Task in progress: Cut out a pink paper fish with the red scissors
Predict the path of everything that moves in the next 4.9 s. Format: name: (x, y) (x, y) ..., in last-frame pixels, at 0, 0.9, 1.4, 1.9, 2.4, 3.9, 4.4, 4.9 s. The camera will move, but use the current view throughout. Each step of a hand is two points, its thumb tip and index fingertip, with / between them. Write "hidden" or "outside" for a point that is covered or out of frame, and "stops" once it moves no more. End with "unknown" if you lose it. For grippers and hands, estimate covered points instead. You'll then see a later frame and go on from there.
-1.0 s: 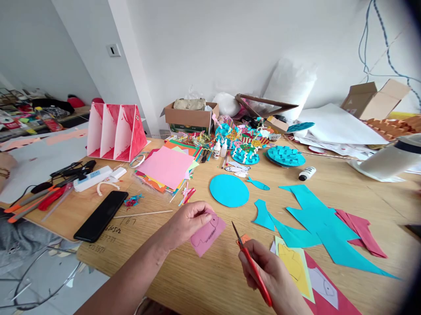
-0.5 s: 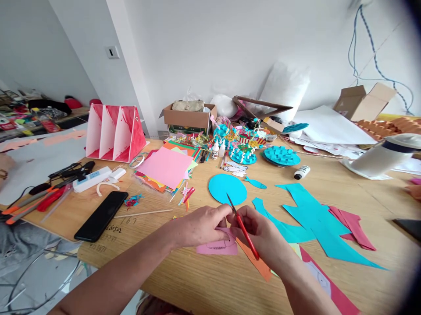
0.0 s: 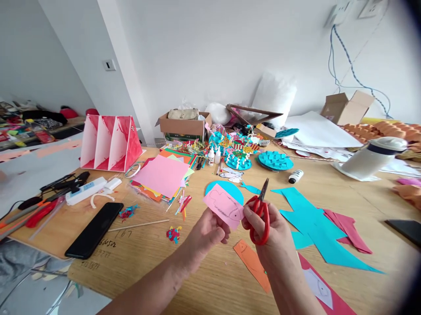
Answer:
pink paper with fish drawing: (224, 207) (211, 203) (214, 206) (215, 206) (216, 207) (215, 210) stops
red-handled scissors: (259, 210) (240, 246) (241, 245) (242, 246) (242, 246) (242, 249) (242, 252) (241, 254)
left hand: (223, 230)/(230, 212) (223, 203)/(220, 205) (226, 207)/(224, 210) (227, 208)/(224, 212) (227, 208)/(224, 211) (227, 213)/(228, 215) (228, 215)/(230, 220) (228, 215)/(231, 218)
right hand: (243, 208)/(250, 209) (229, 237)/(233, 249) (231, 234)/(234, 251) (232, 234)/(235, 252) (231, 234)/(235, 252) (231, 239)/(236, 255) (227, 244)/(237, 258) (229, 245)/(236, 261)

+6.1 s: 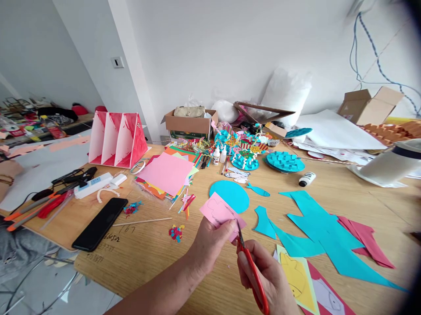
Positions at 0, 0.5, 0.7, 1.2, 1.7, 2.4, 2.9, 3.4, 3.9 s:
pink paper with fish drawing: (222, 214) (222, 214) (221, 214) (221, 215) (220, 217) (220, 219) (221, 220) (218, 222) (218, 223)
left hand: (235, 221)/(237, 221) (235, 222)/(237, 223) (234, 221)/(236, 223) (232, 221)/(235, 224) (230, 222)/(236, 228) (231, 222)/(236, 229) (232, 224)/(235, 229) (228, 217)/(231, 224) (229, 219)/(227, 224)
right hand: (238, 247)/(241, 263) (234, 250)/(241, 265) (233, 250)/(241, 265) (234, 251)/(241, 267) (233, 251)/(242, 268) (230, 252)/(242, 269) (232, 254)/(245, 272) stops

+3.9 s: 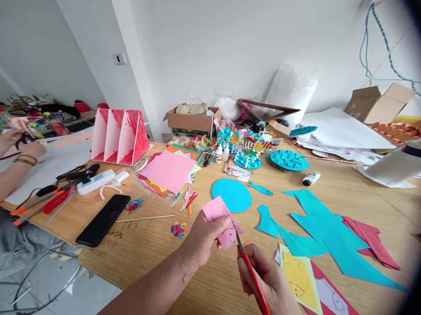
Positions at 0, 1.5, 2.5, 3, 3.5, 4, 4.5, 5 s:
pink paper with fish drawing: (221, 221) (218, 216) (224, 222) (227, 225) stops
left hand: (232, 217)/(230, 223) (223, 210)/(220, 226) (229, 216)/(229, 221) (231, 217)/(228, 232) (232, 218)/(229, 234) (233, 218)/(233, 232) stops
right hand: (233, 254)/(246, 273) (234, 254)/(236, 272) (234, 248)/(237, 271) (234, 247)/(234, 269) (236, 249)/(234, 269) (236, 250)/(235, 266) (238, 250)/(236, 267) (238, 251)/(238, 268)

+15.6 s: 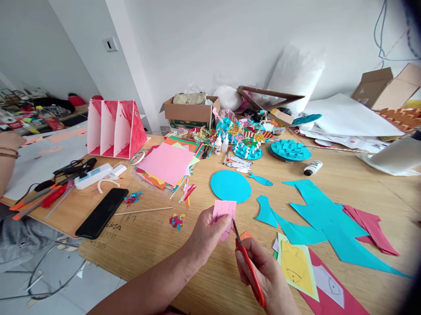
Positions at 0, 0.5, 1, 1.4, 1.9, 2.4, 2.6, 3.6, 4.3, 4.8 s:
pink paper with fish drawing: (224, 220) (224, 219) (224, 219) (224, 223) (227, 227) (226, 227) (227, 227) (228, 228) stops
left hand: (234, 214)/(226, 224) (231, 215)/(224, 225) (231, 214)/(225, 224) (232, 216)/(229, 223) (236, 219)/(237, 226) (234, 218)/(233, 223) (236, 218)/(236, 224) (235, 219)/(235, 220) (234, 220)/(235, 222) (235, 219)/(233, 226)

